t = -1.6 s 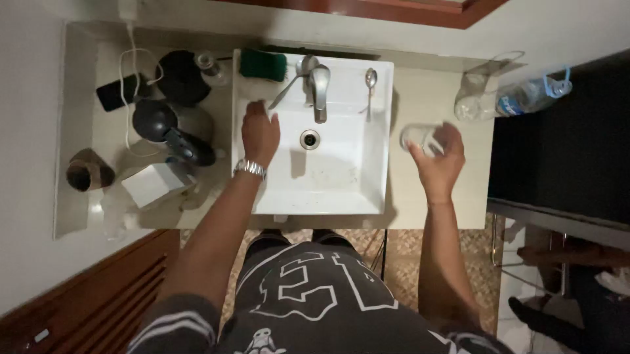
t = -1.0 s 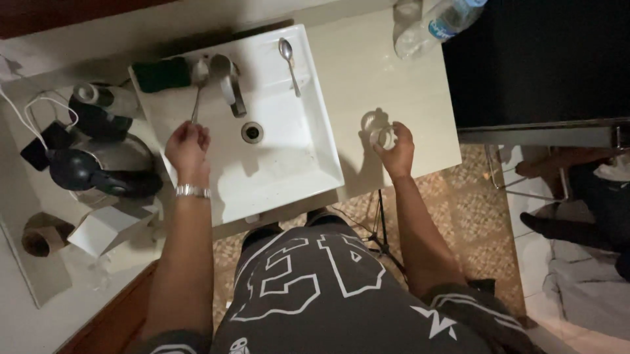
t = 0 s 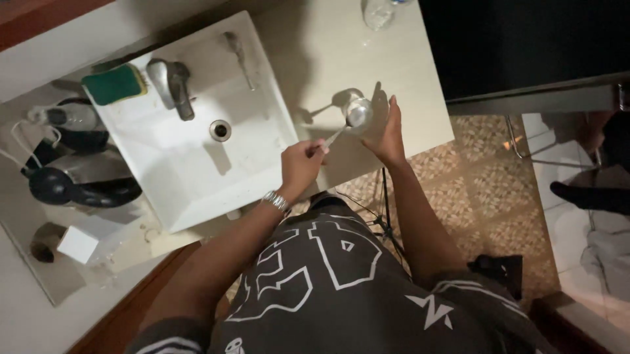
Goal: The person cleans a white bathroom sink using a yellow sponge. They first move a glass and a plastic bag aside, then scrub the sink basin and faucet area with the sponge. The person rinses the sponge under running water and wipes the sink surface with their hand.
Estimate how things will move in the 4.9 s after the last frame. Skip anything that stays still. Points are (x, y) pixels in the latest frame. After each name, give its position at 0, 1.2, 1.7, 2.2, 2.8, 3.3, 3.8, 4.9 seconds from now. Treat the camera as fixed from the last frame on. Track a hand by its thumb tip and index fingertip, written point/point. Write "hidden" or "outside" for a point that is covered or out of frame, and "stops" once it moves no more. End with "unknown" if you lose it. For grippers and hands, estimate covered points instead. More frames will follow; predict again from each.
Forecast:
large metal spoon: (343, 129) (353, 118) (353, 118) (353, 118) (353, 118) hidden hidden hidden
small clear glass bottle: (65, 116) (65, 116) (65, 116) (65, 116) (71, 100) (39, 109) outside (368, 197)
left hand: (324, 149)/(323, 141) (332, 132)/(333, 134) (304, 136)/(308, 136) (120, 60)/(99, 40) (102, 111)/(60, 98) (60, 106)/(63, 85) (28, 111)/outside (351, 210)/(365, 172)
right hand: (355, 140)/(395, 97) (397, 173)/(433, 147) (399, 181)/(429, 157) (395, 181)/(417, 165) (382, 204)/(403, 189) (345, 230)/(364, 215) (315, 224)/(334, 215) (341, 198)/(364, 188)

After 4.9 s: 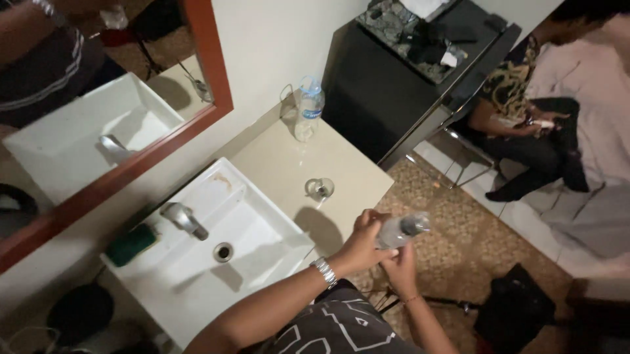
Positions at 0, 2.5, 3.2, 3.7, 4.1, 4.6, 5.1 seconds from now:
left hand: (392, 252)/(384, 215) (238, 310)/(228, 310) outside outside outside outside outside

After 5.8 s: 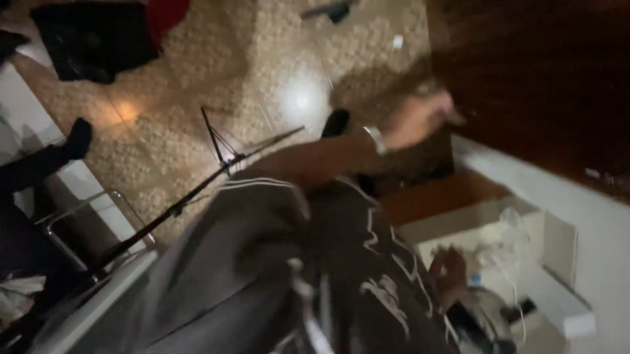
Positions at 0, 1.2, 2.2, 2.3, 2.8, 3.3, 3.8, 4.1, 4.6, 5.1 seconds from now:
brown cardboard tube: (448, 108) (510, 114) (564, 46) (557, 29) (535, 6) (466, 87) (422, 112) (414, 119) (422, 128) (464, 116)
translucent plastic bag: (510, 241) (538, 176) outside outside (540, 200) (478, 169) (416, 176) (392, 152) (439, 155) (487, 147)
left hand: (440, 118)/(441, 114) (520, 105)/(518, 95) (587, 30)/outside (585, 10)/outside outside (491, 88)/(544, 105) (450, 109)/(486, 122) (433, 132)/(461, 159) (452, 130)/(457, 135) (497, 122)/(497, 125)
right hand: (439, 256)/(446, 252) (564, 209)/(560, 208) outside outside (529, 224)/(548, 241) (465, 218)/(472, 219) (402, 213)/(418, 204) (392, 187)/(405, 179) (410, 181)/(420, 168) (438, 149)/(447, 153)

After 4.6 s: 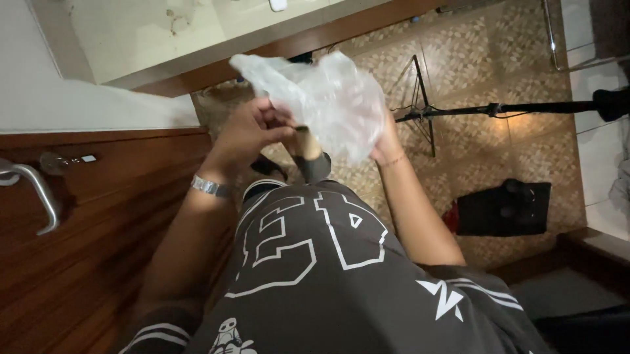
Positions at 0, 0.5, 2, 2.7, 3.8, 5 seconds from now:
brown cardboard tube: (308, 152) (272, 141) (260, 147) (260, 147) (260, 147) hidden
translucent plastic bag: (323, 100) (282, 77) (269, 153) (279, 133) outside outside
left hand: (291, 134)/(291, 119) (254, 118)/(258, 105) (235, 154)/(224, 142) (261, 152)/(257, 127) outside outside
right hand: (369, 95)/(351, 86) (315, 123)/(317, 84) (294, 149)/(284, 146) (285, 128)/(276, 131) outside outside

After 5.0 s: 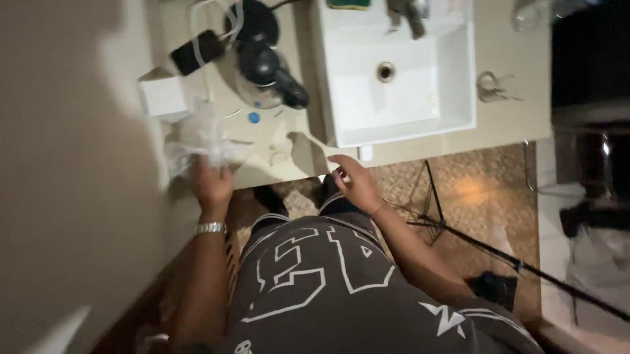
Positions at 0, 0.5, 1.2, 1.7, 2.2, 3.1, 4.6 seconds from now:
translucent plastic bag: (200, 143) (199, 156) stops
green and yellow sponge: (348, 4) (348, 4) (377, 3) (373, 1) (379, 71) (416, 71) (391, 69)
black and steel electric kettle: (267, 75) (274, 85) (263, 89) stops
left hand: (225, 165)/(206, 152) (311, 102)/(306, 80) (364, 25)/(364, 8) (359, 24)/(361, 13) (374, 81)/(368, 80) (395, 64)/(400, 63) (337, 154)/(335, 140)
right hand: (334, 173)/(330, 158) (439, 145)/(439, 133) (500, 144)/(499, 134) (492, 142)/(492, 130) (431, 12)/outside (418, 69)/(415, 59) (380, 73)/(376, 69)

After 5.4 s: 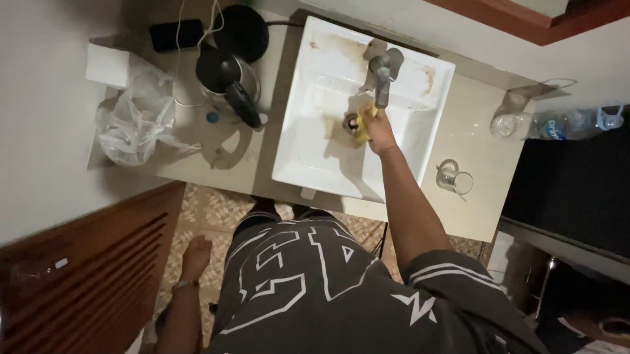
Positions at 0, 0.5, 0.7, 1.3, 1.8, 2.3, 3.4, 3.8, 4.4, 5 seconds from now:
green and yellow sponge: (365, 123) (386, 123) (389, 124) (383, 131) (421, 64) (416, 63) (401, 127) (375, 133) (351, 108) (407, 115)
left hand: (211, 238)/(202, 233) (207, 233)/(203, 228) (205, 218)/(204, 215) (223, 244)/(220, 240) (231, 230)/(226, 225) (228, 236)/(223, 234) (229, 233)/(223, 229) (228, 234)/(223, 230) (230, 228)/(228, 225) (232, 239)/(227, 236)
right hand: (366, 106)/(361, 106) (387, 102)/(379, 114) (392, 102)/(384, 116) (380, 131)/(385, 129) (418, 76)/(425, 71) (422, 76)/(421, 70) (409, 122)/(409, 123) (382, 125)/(388, 126) (356, 104)/(359, 99) (404, 118)/(411, 114)

